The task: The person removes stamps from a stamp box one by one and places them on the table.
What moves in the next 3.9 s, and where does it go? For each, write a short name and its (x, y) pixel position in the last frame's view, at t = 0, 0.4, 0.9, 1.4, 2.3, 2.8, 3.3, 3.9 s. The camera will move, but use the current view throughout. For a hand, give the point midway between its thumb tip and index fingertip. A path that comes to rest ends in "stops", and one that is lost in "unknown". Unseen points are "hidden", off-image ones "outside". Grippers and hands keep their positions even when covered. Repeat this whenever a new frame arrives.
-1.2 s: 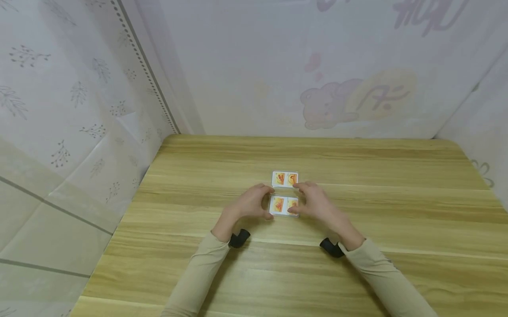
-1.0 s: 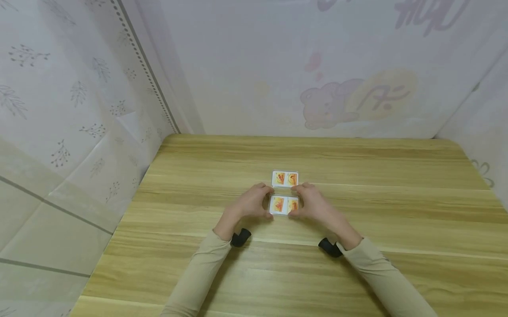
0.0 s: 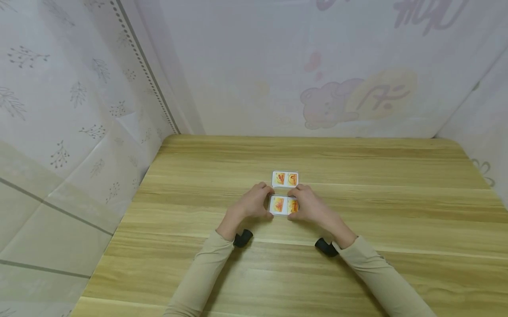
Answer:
clear plastic box lid: (285, 205) (285, 205) (285, 204) (288, 203) (299, 201) (306, 201) (315, 200) (325, 201)
right hand: (282, 210) (282, 209) (283, 207) (289, 205) (303, 202) (310, 203) (319, 202) (328, 203)

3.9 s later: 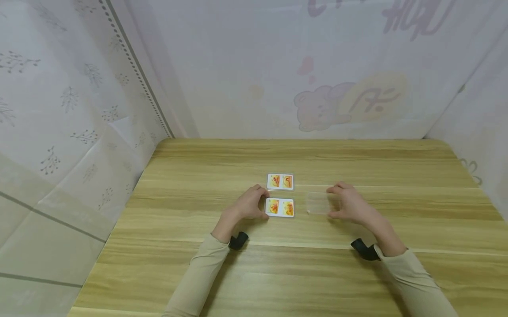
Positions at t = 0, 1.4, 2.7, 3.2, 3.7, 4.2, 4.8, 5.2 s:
clear plastic box lid: (320, 203) (340, 205) (359, 208) stops
right hand: (323, 204) (341, 207) (359, 210) (361, 210) (361, 210) (361, 211) (360, 210) (353, 205)

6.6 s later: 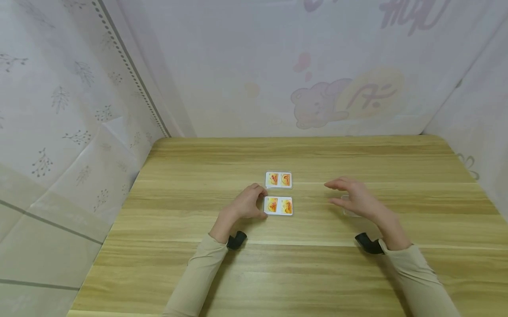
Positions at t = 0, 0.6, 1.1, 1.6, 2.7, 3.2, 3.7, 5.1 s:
right hand: (323, 195) (313, 196) (303, 197) (294, 198) (279, 203) stops

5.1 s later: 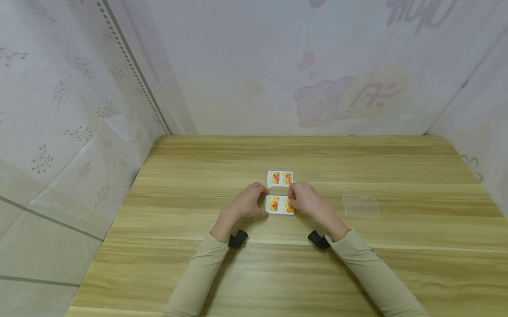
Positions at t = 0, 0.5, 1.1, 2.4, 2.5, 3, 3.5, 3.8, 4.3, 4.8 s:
yellow and orange stamp: (289, 206) (289, 206) (289, 206) (290, 203) (291, 203) (292, 202) (296, 201) (298, 200) (302, 200) (308, 200)
right hand: (284, 203) (284, 203) (285, 203) (289, 198) (289, 198) (290, 197) (294, 196) (297, 195) (301, 195) (307, 196)

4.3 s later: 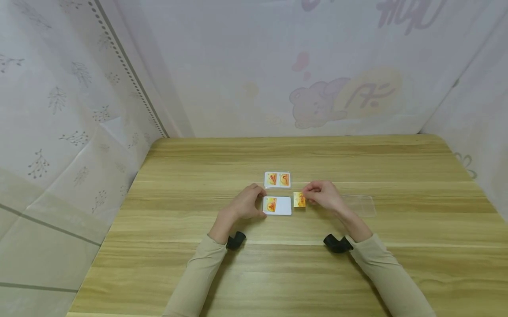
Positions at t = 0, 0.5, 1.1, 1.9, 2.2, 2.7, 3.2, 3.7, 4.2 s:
yellow and orange stamp: (299, 200) (305, 200) (311, 199) (320, 200) (322, 200) (326, 203) stops
right hand: (298, 195) (304, 196) (310, 195) (319, 196) (322, 196) (326, 198) stops

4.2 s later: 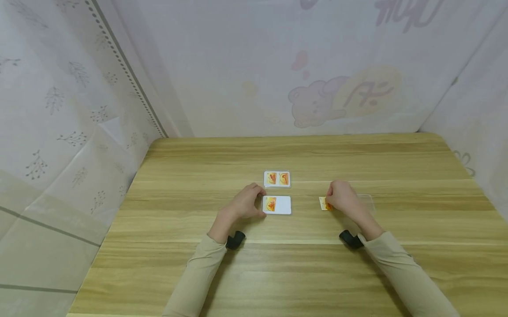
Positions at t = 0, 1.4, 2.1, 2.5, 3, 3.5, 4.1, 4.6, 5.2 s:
right hand: (325, 200) (303, 189) (291, 189) (283, 190) (276, 194) (270, 197) (265, 200) stops

